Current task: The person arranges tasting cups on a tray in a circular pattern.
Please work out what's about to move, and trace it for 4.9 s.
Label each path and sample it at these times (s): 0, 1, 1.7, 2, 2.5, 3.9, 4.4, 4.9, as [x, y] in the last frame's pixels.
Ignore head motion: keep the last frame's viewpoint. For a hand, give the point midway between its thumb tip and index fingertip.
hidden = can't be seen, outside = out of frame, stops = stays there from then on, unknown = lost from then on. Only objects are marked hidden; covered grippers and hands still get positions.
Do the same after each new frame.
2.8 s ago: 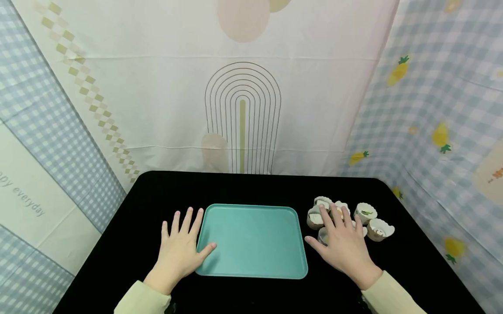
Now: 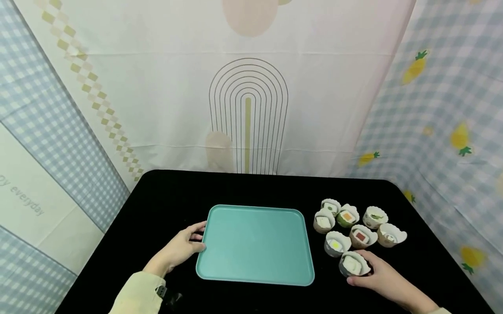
blue paper cup with white sample: [354, 265] [358, 257] [312, 218] [289, 210] [270, 215] [262, 213] stops
right hand: [350, 265] [354, 255] [309, 219] [286, 211] [270, 216] [267, 214] [277, 215] [320, 220]

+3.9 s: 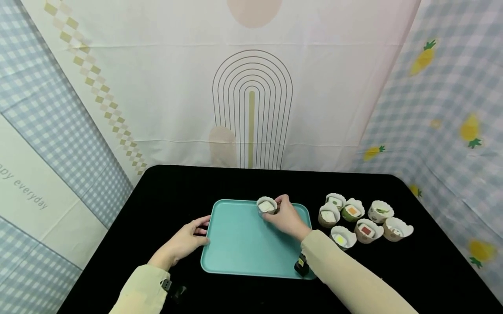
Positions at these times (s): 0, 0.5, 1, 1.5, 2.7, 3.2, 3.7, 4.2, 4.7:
blue paper cup with yellow sample: [342, 239] [342, 239] [342, 239] [342, 239] [338, 239] [339, 239] [338, 238] [324, 231] [304, 225]
right hand: [271, 208] [281, 209] [326, 214] [348, 225] [337, 236] [337, 238] [335, 237] [322, 227] [302, 224]

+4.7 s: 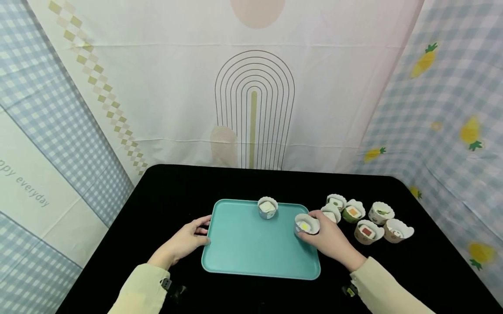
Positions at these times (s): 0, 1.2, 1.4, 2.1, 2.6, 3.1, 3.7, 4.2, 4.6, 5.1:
blue paper cup with yellow sample: [306, 226] [294, 223] [293, 221] [286, 218] stops
right hand: [303, 224] [295, 220] [294, 220] [287, 217] [286, 217] [309, 215] [366, 220] [369, 220] [365, 222] [361, 225]

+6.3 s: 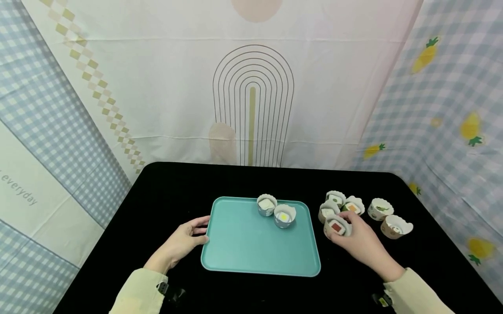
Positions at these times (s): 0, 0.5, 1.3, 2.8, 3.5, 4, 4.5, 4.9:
brown paper cup with red sample: [337, 228] [306, 235] [301, 238] [295, 233] stops
right hand: [334, 224] [302, 233] [305, 238] [312, 231] [374, 217] [397, 215] [394, 222] [388, 229]

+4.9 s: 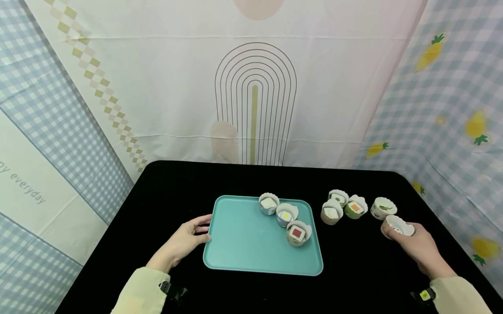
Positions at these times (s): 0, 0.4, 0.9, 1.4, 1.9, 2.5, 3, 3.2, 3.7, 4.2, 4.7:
tan paper cup with patterned round sample: [396, 228] [389, 228] [346, 239] [315, 253] [308, 254] [303, 254] [301, 253] [297, 254] [291, 253] [287, 251] [283, 250]
right hand: [391, 228] [389, 227] [344, 236] [312, 252] [307, 251] [304, 258] [302, 252] [299, 256] [296, 260] [292, 259] [290, 259]

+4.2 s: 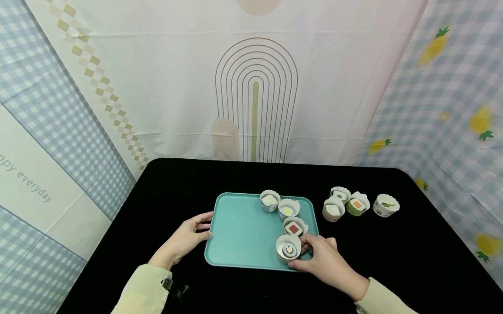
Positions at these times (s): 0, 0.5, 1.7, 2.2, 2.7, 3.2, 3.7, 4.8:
brown paper cup with white sample: [333, 209] [333, 209] [333, 209] [333, 209] [333, 210] [332, 211] [335, 214] [276, 222]
right hand: [293, 256] [291, 257] [343, 215] [337, 212] [334, 210] [332, 210] [336, 212] [274, 222]

